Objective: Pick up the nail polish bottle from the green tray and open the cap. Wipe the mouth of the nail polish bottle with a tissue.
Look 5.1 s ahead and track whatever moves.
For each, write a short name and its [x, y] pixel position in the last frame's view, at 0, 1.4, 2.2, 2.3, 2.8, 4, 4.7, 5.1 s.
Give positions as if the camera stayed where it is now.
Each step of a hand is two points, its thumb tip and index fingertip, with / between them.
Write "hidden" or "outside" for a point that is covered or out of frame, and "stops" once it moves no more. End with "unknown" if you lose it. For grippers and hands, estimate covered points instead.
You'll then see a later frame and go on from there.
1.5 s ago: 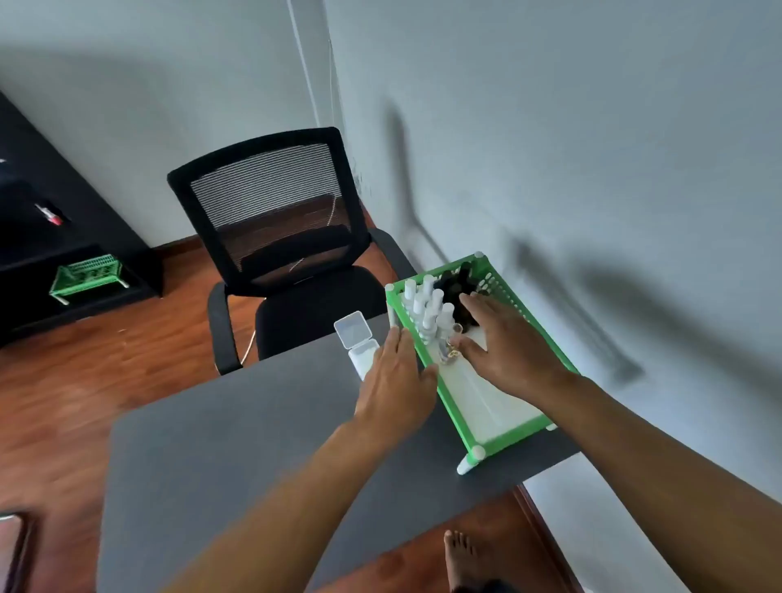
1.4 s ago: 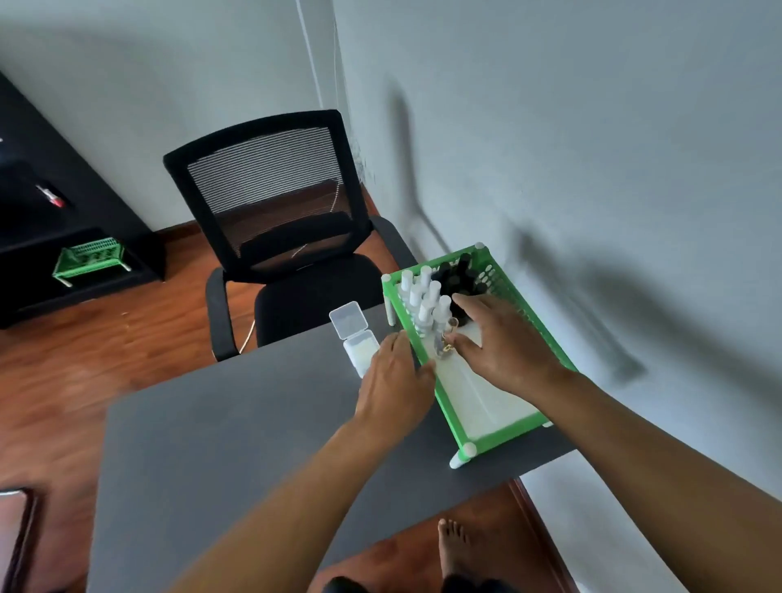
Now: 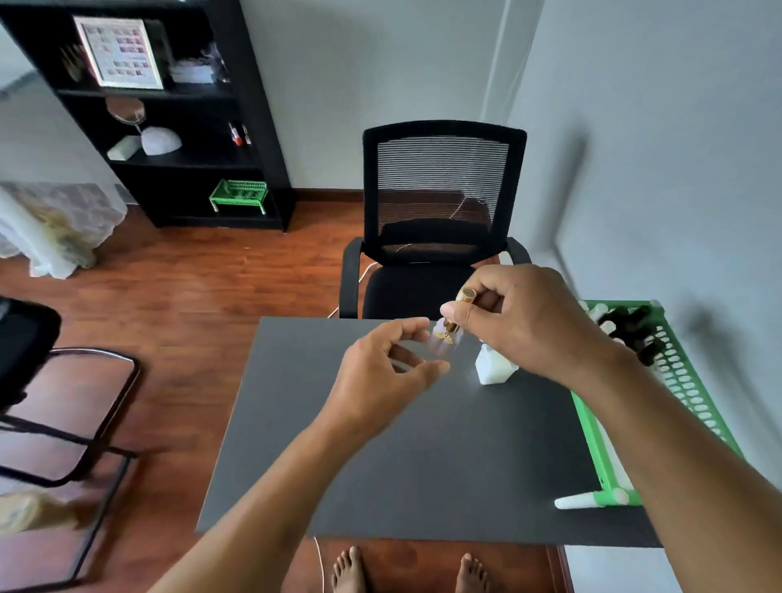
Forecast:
lilac nail polish bottle: [444, 337] [373, 299] [384, 317] [383, 318] [390, 319] [413, 311] [367, 358] [367, 368]
gold nail polish brush cap: [459, 308] [377, 265] [384, 283] [389, 283] [405, 287] [463, 272] [415, 355] [407, 362]
left hand: [438, 361]/[428, 326] [393, 319]/[385, 297] [394, 334]/[386, 310] [394, 335]/[386, 311] [400, 337]/[391, 310] [420, 329]/[412, 305] [373, 375]/[369, 350] [372, 382]/[369, 362]
right hand: [440, 302]/[458, 314] [389, 271]/[404, 277] [409, 292]/[405, 293] [419, 294]/[411, 293] [434, 296]/[422, 297] [485, 290]/[475, 287] [415, 370]/[416, 367] [408, 377]/[411, 370]

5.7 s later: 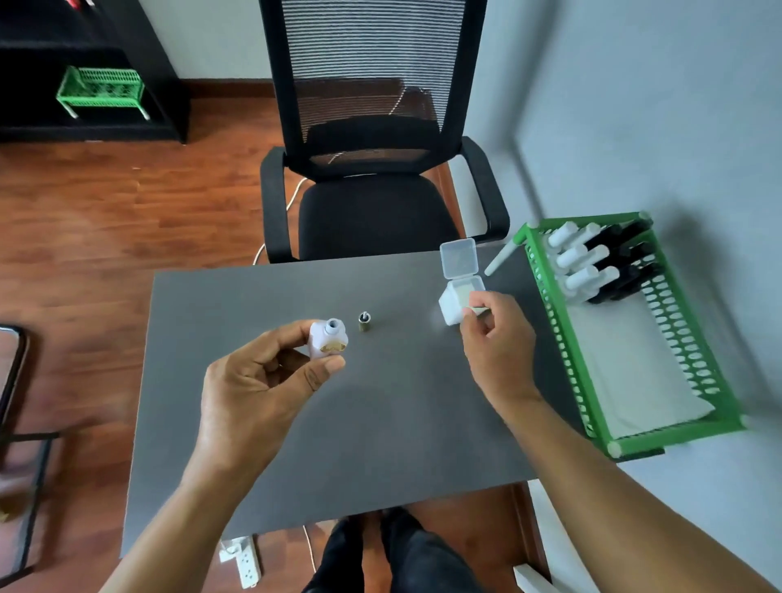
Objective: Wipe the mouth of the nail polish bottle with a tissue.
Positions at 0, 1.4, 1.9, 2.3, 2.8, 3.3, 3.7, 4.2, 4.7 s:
lilac nail polish bottle: [326, 339] [312, 352] [314, 354] [310, 359] [319, 351] [382, 302] [414, 289] [448, 284] [446, 309]
white tissue pad: hidden hidden hidden hidden [468, 281] [421, 312] [470, 302] [541, 240] hidden
left hand: [338, 359]/[328, 327] [323, 381]/[314, 342] [325, 384]/[313, 342] [323, 390]/[310, 346] [332, 385]/[322, 341] [422, 346]/[401, 288] [451, 340]/[446, 280] [457, 337]/[464, 260] [435, 391]/[409, 287]
right hand: [473, 316]/[473, 303] [474, 294]/[471, 310] [478, 301]/[467, 311] [477, 295]/[474, 310] [481, 285]/[487, 302] [433, 314]/[433, 320] [476, 300]/[460, 265] [558, 221]/[509, 228] unknown

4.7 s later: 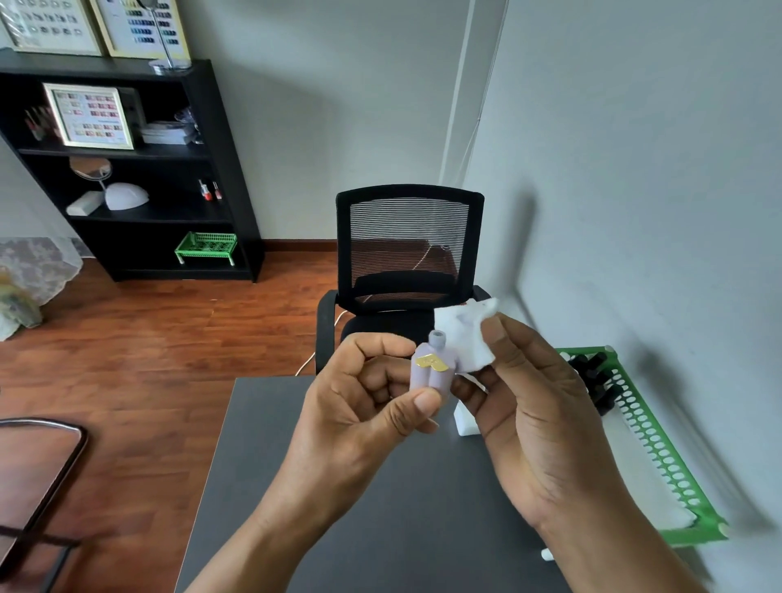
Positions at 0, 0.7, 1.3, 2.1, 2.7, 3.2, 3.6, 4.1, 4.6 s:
lilac nail polish bottle: [431, 367] [455, 385] [534, 383] [519, 356] [519, 342] [518, 328] [521, 323] [543, 324] [539, 319]
white tissue pad: [466, 334] [484, 379] [577, 348] [567, 335] [563, 335] [567, 311] [575, 297] [588, 298] [600, 280]
left hand: [427, 394]/[419, 360] [481, 420]/[479, 377] [542, 414]/[545, 377] [526, 384]/[518, 345] [535, 375]/[530, 331] [535, 349]/[533, 334] [534, 344]/[529, 317] [549, 347]/[549, 328] [544, 344]/[546, 319]
right hand: [486, 329]/[462, 334] [499, 387]/[486, 359] [611, 352]/[556, 337] [593, 343]/[560, 338] [581, 340]/[564, 331] [581, 322]/[564, 315] [573, 317]/[562, 330] [606, 310]/[589, 332] [624, 290]/[598, 309]

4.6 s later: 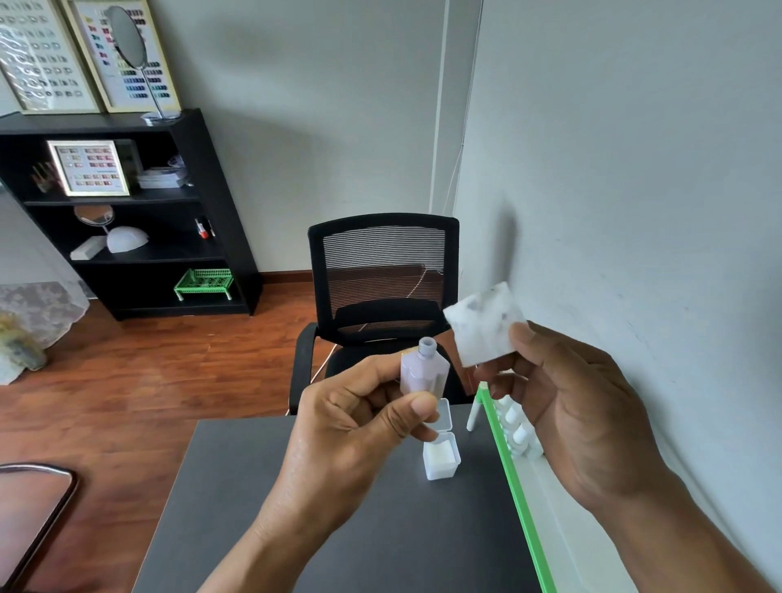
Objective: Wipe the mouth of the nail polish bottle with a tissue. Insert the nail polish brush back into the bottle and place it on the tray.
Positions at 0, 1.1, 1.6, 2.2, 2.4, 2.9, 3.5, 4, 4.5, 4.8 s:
lilac nail polish bottle: [423, 370] [409, 398] [412, 390] [418, 392] [405, 396] [407, 410] [387, 414] [313, 401] [252, 448] [243, 449]
white tissue pad: [484, 324] [424, 367] [442, 354] [439, 353] [422, 360] [432, 373] [411, 394] [398, 422] [347, 551] [347, 551]
left hand: [425, 400]/[433, 369] [427, 418]/[425, 417] [430, 419]/[416, 379] [428, 423]/[428, 386] [416, 427]/[418, 388] [415, 432]/[416, 402] [412, 437]/[400, 394] [322, 425]/[308, 391] [262, 464]/[253, 436] [249, 464]/[244, 438]
right hand: [512, 335]/[481, 358] [443, 369]/[433, 357] [463, 374]/[437, 364] [447, 375]/[435, 381] [434, 390]/[417, 384] [443, 400]/[429, 411] [418, 419]/[412, 401] [392, 441]/[376, 441] [375, 533]/[370, 557] [373, 509]/[381, 500]

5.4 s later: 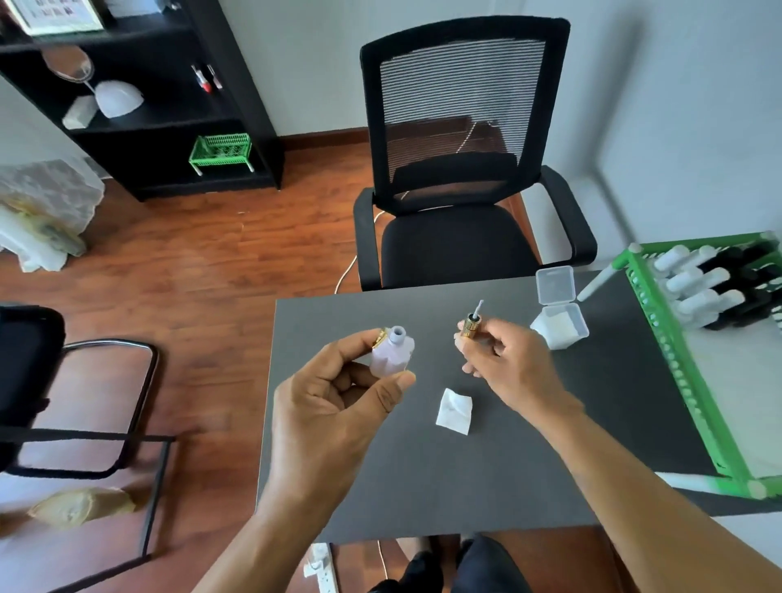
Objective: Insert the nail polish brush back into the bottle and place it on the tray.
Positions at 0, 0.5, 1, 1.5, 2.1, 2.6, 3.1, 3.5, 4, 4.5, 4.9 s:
lilac nail polish bottle: [391, 353] [467, 330] [590, 332] [728, 345] [696, 322] [612, 310] [564, 314] [540, 324] [627, 307] outside outside
gold nail polish brush cap: [470, 328] [714, 287] outside outside outside outside [690, 264] [642, 297] [755, 280] outside outside
left hand: [404, 377]/[390, 338] [501, 379]/[463, 318] [671, 394]/[572, 305] outside/[721, 318] [754, 362]/[701, 303] [657, 348]/[613, 294] [598, 345]/[565, 296] [572, 358]/[537, 307] [670, 343]/[637, 287] outside outside
right hand: [466, 338]/[467, 341] [759, 364]/[689, 273] unknown

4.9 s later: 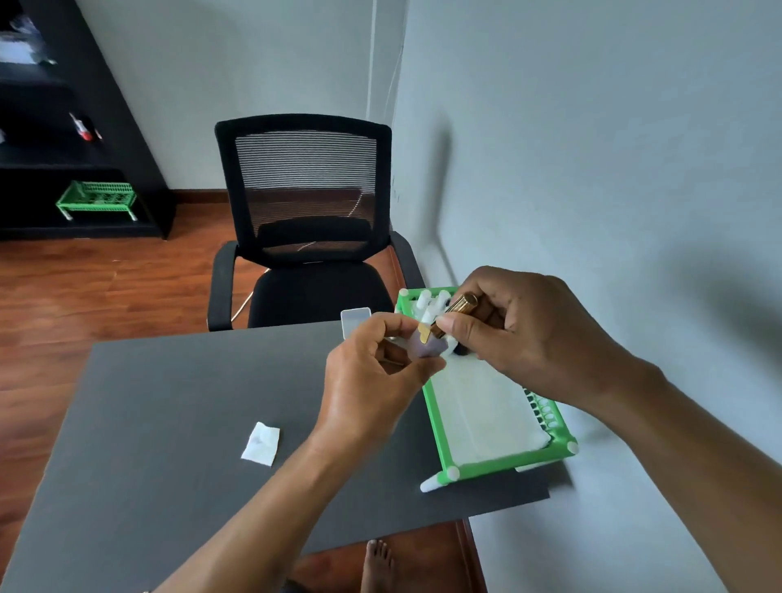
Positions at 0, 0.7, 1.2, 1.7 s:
lilac nail polish bottle: [426, 342] [454, 365] stops
gold nail polish brush cap: [455, 312] [467, 352] [459, 348] [458, 348]
left hand: [442, 362]/[419, 335] [434, 394]/[420, 390] stops
right hand: [445, 318]/[467, 326] [467, 353]/[457, 349] [461, 351]/[452, 342] [458, 352]/[449, 338]

